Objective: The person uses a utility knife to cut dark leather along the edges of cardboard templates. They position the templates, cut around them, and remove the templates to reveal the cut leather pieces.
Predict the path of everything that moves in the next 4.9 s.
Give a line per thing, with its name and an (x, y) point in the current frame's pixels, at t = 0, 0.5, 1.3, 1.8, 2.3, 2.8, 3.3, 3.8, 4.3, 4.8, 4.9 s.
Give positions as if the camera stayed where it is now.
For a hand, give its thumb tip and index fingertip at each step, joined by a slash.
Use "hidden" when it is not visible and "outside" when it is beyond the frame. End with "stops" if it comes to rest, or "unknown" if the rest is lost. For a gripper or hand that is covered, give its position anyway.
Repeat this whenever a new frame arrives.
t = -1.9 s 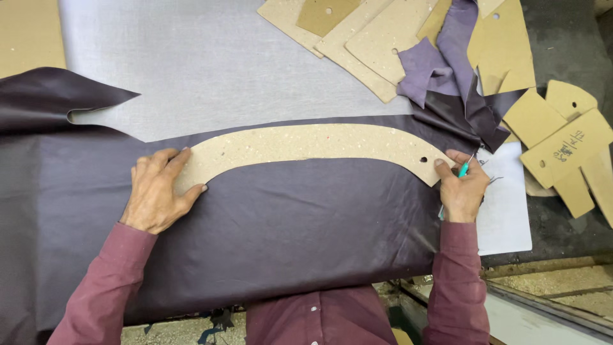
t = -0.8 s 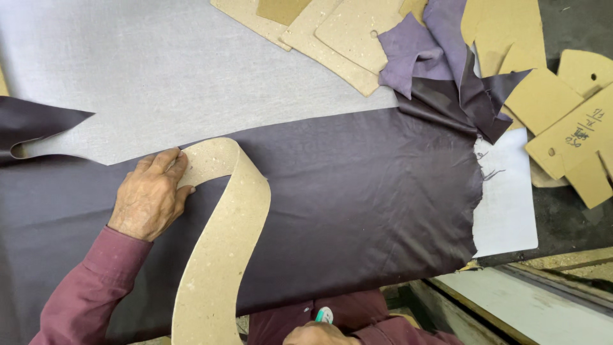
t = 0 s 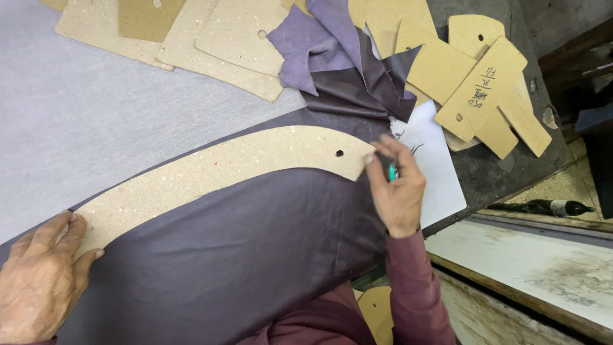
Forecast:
curved beige cardboard template: (235, 161) (223, 166) (186, 174) (186, 172) (175, 173) (175, 173) (175, 173) (175, 173) (181, 179) (390, 14) outside
teal utility knife: (393, 172) (367, 181) (367, 175) (364, 172) (361, 193) (378, 237) (381, 242) (379, 228) (347, 158) (520, 158) (512, 153)
left hand: (96, 252)/(73, 220) (102, 257)/(74, 236) (81, 293)/(49, 275) (80, 293)/(48, 276) (108, 293)/(6, 307) (166, 335)/(81, 339) (154, 342)/(99, 336) (142, 317)/(92, 312) (102, 275)/(52, 261) (171, 249)/(86, 242) (208, 233)/(130, 215)
right hand: (372, 159)/(382, 142) (350, 176)/(354, 150) (347, 169)/(350, 146) (345, 166)/(348, 143) (341, 192)/(366, 157) (357, 231)/(378, 203) (362, 236)/(383, 207) (362, 224)/(378, 198) (325, 170)/(350, 131) (504, 130)/(499, 133) (498, 133)/(498, 131)

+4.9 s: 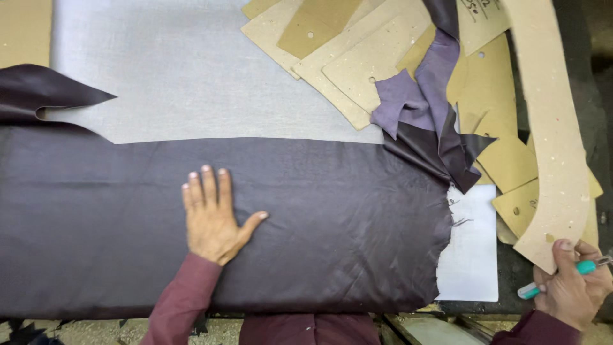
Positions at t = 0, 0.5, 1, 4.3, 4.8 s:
curved beige cardboard template: (548, 91) (535, 99) (543, 102) hidden hidden
teal utility knife: (575, 271) (541, 254) (549, 274) hidden hidden
large dark purple leather sheet: (235, 230) (235, 230) (235, 230) (235, 230) (241, 207)
left hand: (264, 213)/(219, 170) (398, 262)/(392, 201) (251, 198)/(219, 155) (125, 228)/(80, 203) (117, 234)/(71, 206)
right hand: (564, 245)/(564, 244) (523, 239)/(533, 246) (538, 247)/(554, 246) unknown

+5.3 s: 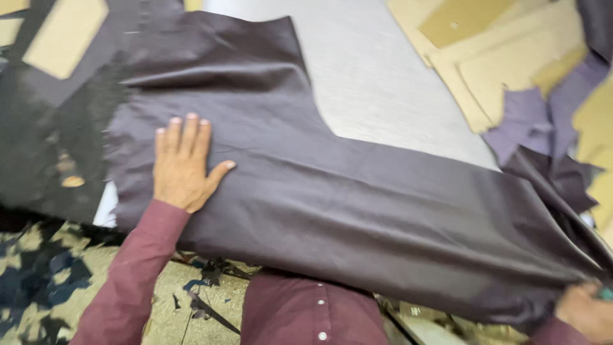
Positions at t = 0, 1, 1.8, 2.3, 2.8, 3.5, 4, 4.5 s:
long tan cardboard template with pointed end: (465, 15) hidden outside outside (453, 110) (323, 218) (407, 191) (405, 176)
teal utility knife: (604, 292) (547, 273) (476, 237) (479, 237) (505, 250) (407, 289) (453, 257) (453, 251)
large dark purple leather sheet: (340, 201) (338, 218) stops
left hand: (235, 165)/(204, 122) (496, 312)/(514, 260) (451, 44)/outside outside (297, 139)/(305, 124) (199, 210)/(175, 176) (259, 187)/(246, 161) (255, 180)/(243, 157)
right hand: (585, 274)/(606, 272) (535, 253)/(559, 241) (461, 223)/(488, 205) (466, 222)/(490, 208) (493, 232)/(516, 219) (405, 274)/(417, 259) (450, 243)/(458, 230) (450, 237)/(463, 225)

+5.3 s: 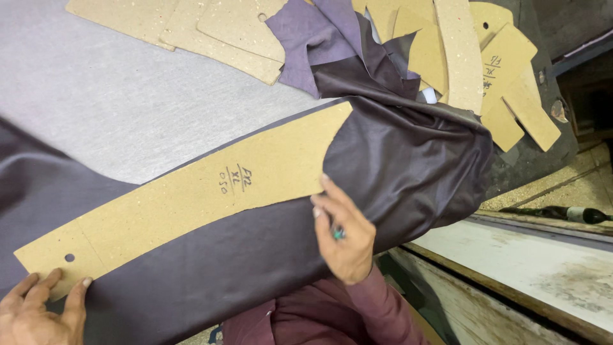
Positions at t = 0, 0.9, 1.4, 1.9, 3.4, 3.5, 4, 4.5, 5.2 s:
long tan cardboard template with pointed end: (196, 195) (215, 183) (203, 189) (202, 187) (207, 185) (208, 186) (220, 180) (223, 178) (221, 173)
teal utility knife: (337, 232) (333, 203) (331, 203) (329, 201) (342, 208) (341, 208) (342, 207) (342, 203) (345, 213)
left hand: (82, 286)/(54, 281) (103, 269)/(54, 264) (105, 277)/(61, 278) (106, 280)/(63, 278) (101, 291)/(76, 281) (102, 292)/(76, 282) (111, 280)/(76, 272) (112, 273)/(69, 263) (165, 279)/(79, 296)
right hand: (311, 213)/(310, 198) (315, 196)/(320, 169) (316, 194)/(321, 167) (317, 195)/(324, 166) (325, 204)/(328, 187) (325, 205)/(331, 191) (326, 200)/(334, 195) (323, 198)/(331, 197) (324, 208)/(337, 186)

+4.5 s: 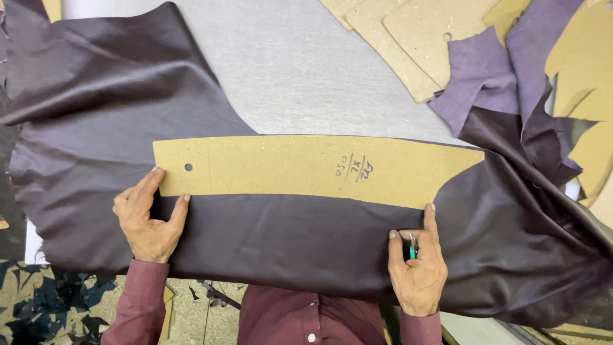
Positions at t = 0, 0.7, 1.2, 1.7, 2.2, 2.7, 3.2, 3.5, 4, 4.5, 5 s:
teal utility knife: (413, 250) (410, 260) (428, 259) (254, 229) (201, 205) (217, 204) (323, 207) (328, 203) (442, 223) (487, 217) (485, 174)
left hand: (185, 197)/(161, 172) (220, 225)/(155, 202) (149, 240)/(80, 224) (187, 166)/(205, 152) (217, 149)/(247, 142) (177, 178)/(230, 147) (215, 167)/(246, 145) (343, 167)/(346, 155) (304, 164)/(354, 167) (318, 173)/(358, 166) (386, 183)/(445, 166)
right hand: (396, 234)/(404, 237) (392, 244)/(415, 231) (409, 242)/(434, 234) (258, 232)/(247, 225) (171, 210)/(145, 194) (172, 216)/(164, 201) (287, 215)/(267, 190) (287, 211)/(267, 189) (394, 227)/(387, 204) (472, 215)/(477, 202) (485, 171)/(492, 162)

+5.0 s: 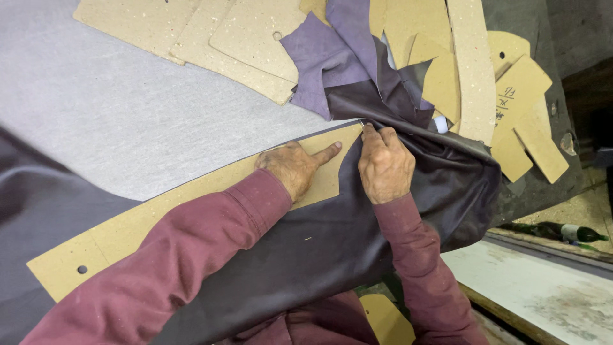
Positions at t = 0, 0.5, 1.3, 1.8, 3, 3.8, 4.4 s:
teal utility knife: (369, 139) (356, 162) (351, 204) (344, 209) (74, 218) (266, 151) (397, 121)
left hand: (295, 183)/(339, 144) (306, 181)/(344, 142) (296, 185)/(341, 140) (296, 191)/(340, 142) (230, 263)/(164, 222) (232, 264)/(165, 223) (297, 261)/(266, 194)
right hand: (368, 136)/(369, 126) (352, 149)/(359, 140) (346, 209)/(349, 196) (341, 212)/(344, 198) (51, 240)/(29, 242) (249, 178)/(217, 162) (359, 142)/(340, 126)

